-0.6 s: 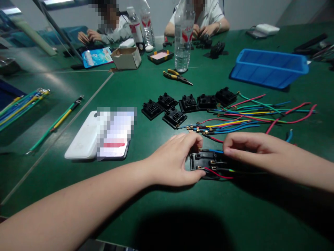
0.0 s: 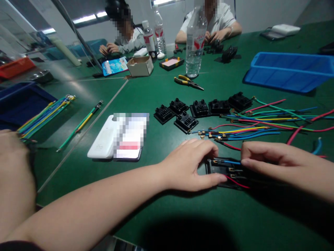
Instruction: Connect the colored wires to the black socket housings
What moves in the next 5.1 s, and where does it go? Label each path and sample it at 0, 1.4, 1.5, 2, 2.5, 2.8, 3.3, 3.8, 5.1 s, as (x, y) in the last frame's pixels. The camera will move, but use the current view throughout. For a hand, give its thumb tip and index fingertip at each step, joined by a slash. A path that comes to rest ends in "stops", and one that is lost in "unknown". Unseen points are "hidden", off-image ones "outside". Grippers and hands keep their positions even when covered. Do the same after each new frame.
blue wire with brass terminal: (232, 162) hidden hidden hidden hidden hidden hidden hidden (219, 160)
left hand: (228, 182)/(217, 161) (215, 165)/(215, 163) (216, 165)/(216, 163) (216, 165)/(218, 162) (211, 162)/(220, 163) (208, 165)/(217, 168) (206, 166)/(215, 170) (208, 170)/(217, 172) (215, 157)/(216, 153)
right hand: (235, 163)/(255, 174) (240, 170)/(223, 167) (241, 171)/(222, 166) (242, 168)/(221, 164) (243, 169)/(222, 165) (244, 169)/(224, 167) (243, 169)/(221, 165) (242, 168)/(223, 168) (243, 166)/(219, 163)

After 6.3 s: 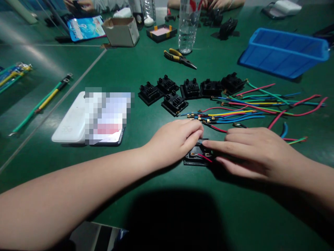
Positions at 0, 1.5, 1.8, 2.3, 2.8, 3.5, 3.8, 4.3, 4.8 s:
black socket housing with red and green wires: (198, 154) (197, 154) (198, 152) (196, 147) (198, 153) (199, 153) (199, 153) (198, 154) (196, 154)
blue wire with brass terminal: (202, 142) (206, 143) (204, 143) (202, 143) (207, 144) (209, 146) (210, 146) (208, 146) (206, 146)
left hand: (201, 134)/(199, 141) (205, 137)/(207, 130) (202, 135)/(206, 136) (212, 158)/(208, 139) (206, 142)/(205, 138) (201, 135)/(206, 138) (201, 136)/(206, 138) (204, 135)/(206, 138) (201, 136)/(205, 138)
right hand: (220, 158)/(204, 147) (223, 171)/(208, 159) (224, 165)/(211, 158) (219, 155)/(211, 156) (219, 156)/(206, 153) (219, 158)/(205, 153) (220, 159)/(206, 155) (223, 158)/(207, 152) (224, 161)/(206, 157)

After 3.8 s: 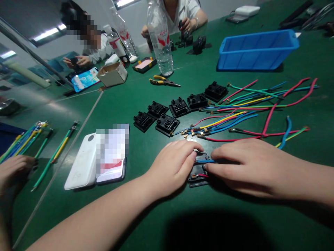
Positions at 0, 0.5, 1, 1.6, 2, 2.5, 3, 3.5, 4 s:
black socket housing with red and green wires: (199, 172) (198, 173) (196, 174) (199, 173) (202, 178) (195, 167) (203, 162) (202, 161) (201, 165)
left hand: (196, 154)/(203, 154) (198, 153)/(204, 153) (196, 155)/(203, 154) (195, 158)/(202, 155) (199, 169)/(204, 159) (209, 178)/(196, 155) (211, 175)/(203, 148) (199, 169)/(203, 148) (201, 174)/(204, 151)
right hand: (221, 175)/(207, 172) (223, 173)/(207, 169) (225, 177)/(207, 176) (226, 180)/(207, 179) (221, 193)/(209, 189) (217, 176)/(210, 173) (218, 168)/(210, 157) (221, 168)/(207, 152) (217, 179)/(203, 155)

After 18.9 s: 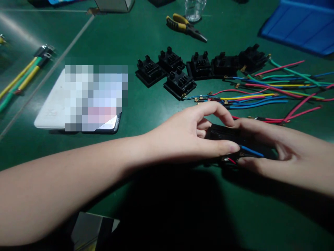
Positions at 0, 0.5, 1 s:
left hand: (247, 154)/(234, 130) (239, 164)/(242, 136) (235, 163)/(254, 134)

